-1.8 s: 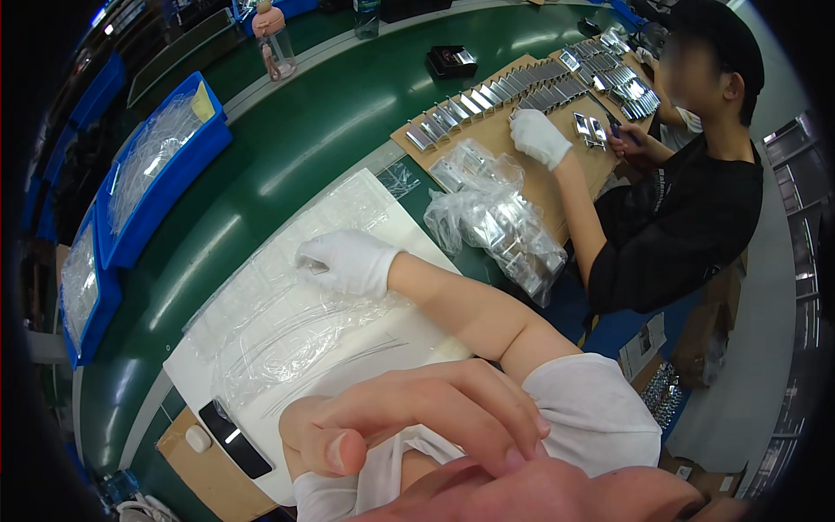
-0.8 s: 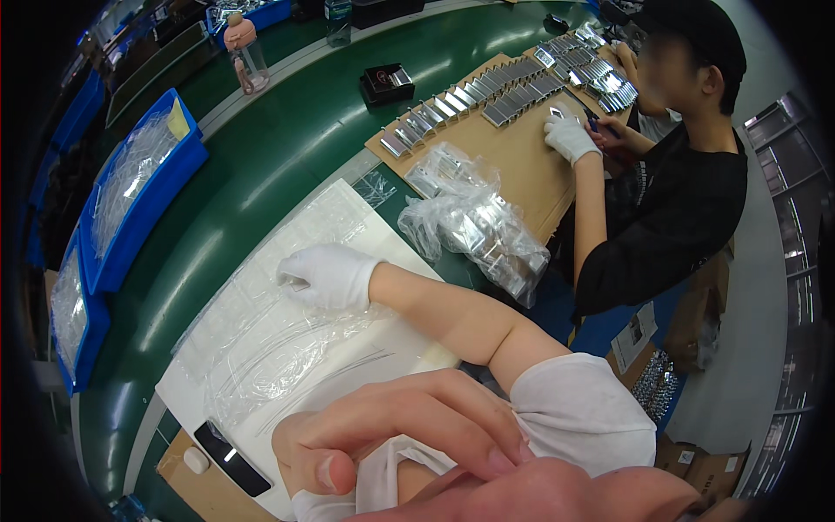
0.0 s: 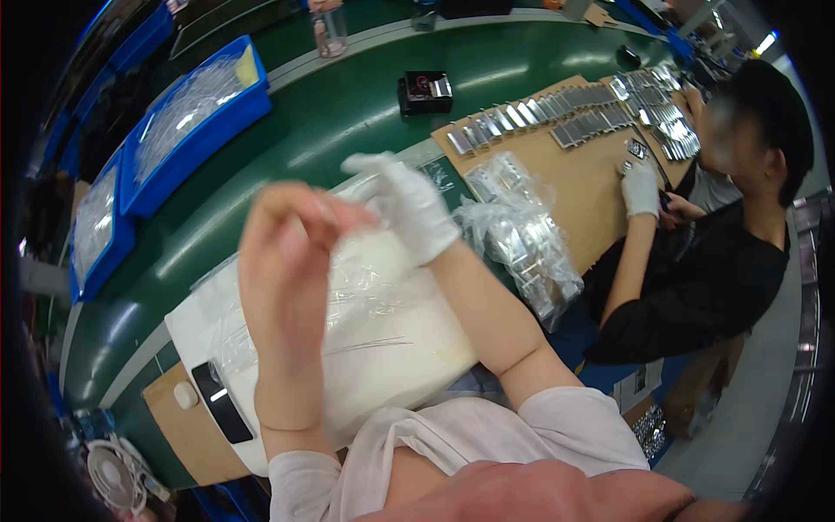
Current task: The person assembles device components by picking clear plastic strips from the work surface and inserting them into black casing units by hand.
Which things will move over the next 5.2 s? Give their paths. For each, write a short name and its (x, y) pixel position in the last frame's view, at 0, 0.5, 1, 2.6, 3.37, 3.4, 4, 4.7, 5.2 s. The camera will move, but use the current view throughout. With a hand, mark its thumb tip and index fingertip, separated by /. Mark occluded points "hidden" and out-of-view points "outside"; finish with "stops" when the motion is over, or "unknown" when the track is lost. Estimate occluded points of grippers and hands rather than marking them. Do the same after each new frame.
black casing unit: (425, 93) (425, 93) (343, 98) (327, 203) (315, 190) (315, 190) (277, 173) (233, 207) (233, 207)
clear plastic strip: hidden hidden (395, 159) (366, 194) (345, 180) (345, 181) hidden hidden hidden
left hand: (283, 232)/(318, 206) (358, 123)/(368, 93) (335, 116)/(333, 114) (289, 141)/(319, 156) (282, 144)/(299, 156) (282, 144)/(298, 156) (294, 177)/(284, 171) (271, 303)/(266, 290) (290, 304)/(273, 283)
right hand: (381, 171)/(351, 168) (442, 130)/(383, 132) (420, 143)/(398, 160) (372, 183)/(364, 190) (340, 208)/(345, 166) (340, 208)/(345, 167) (373, 273)/(390, 257) (356, 242)/(363, 236) (344, 255)/(349, 245)

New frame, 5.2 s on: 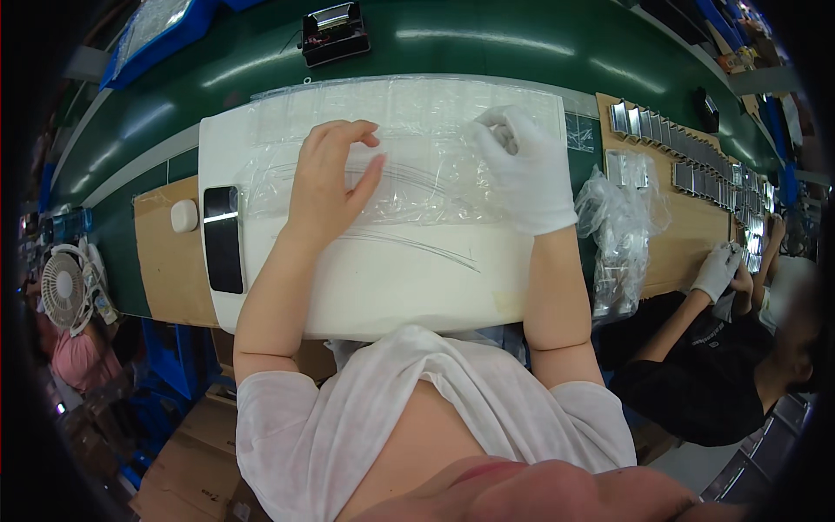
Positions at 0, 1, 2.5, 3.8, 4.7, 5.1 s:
clear plastic strip: hidden hidden hidden hidden (467, 108) (569, 82)
left hand: (377, 161)/(377, 129) (395, 205)/(377, 166) (368, 195)/(357, 151) (387, 196)/(380, 197) (394, 214)/(382, 215) (408, 169)/(398, 171)
right hand: (472, 145)/(478, 139) (419, 187)/(414, 157) (397, 181)/(398, 179) (410, 187)/(400, 170) (443, 120)/(442, 114) (588, 96)/(581, 83)

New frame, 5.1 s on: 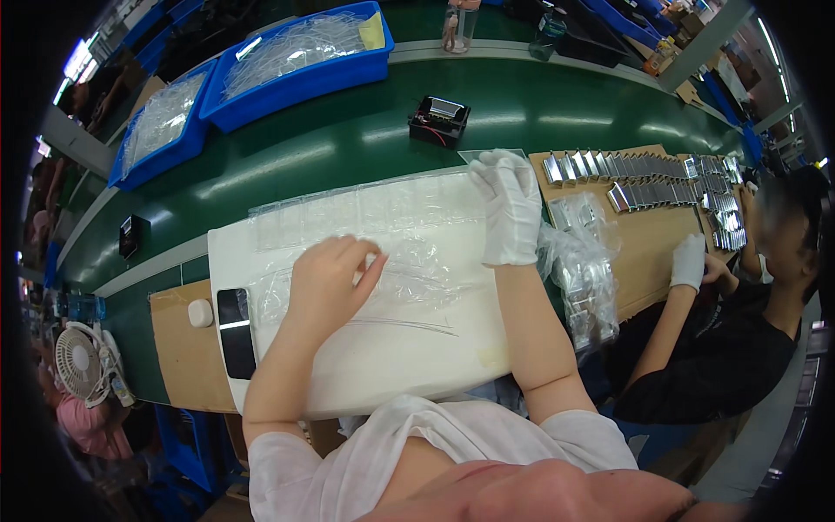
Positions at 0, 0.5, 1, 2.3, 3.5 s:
black casing unit: (440, 121) (406, 125) (372, 138) (377, 231) (413, 179)
clear plastic strip: (488, 157) (454, 159) (439, 166) (423, 212) (414, 204)
left hand: (377, 263)/(369, 267) (417, 149)/(415, 132) (392, 148)/(388, 142) (358, 170)/(371, 180) (380, 148)/(408, 153)
right hand: (506, 162)/(499, 153) (462, 175)/(467, 156) (443, 188)/(446, 170) (422, 222)/(424, 208) (436, 214)/(421, 187)

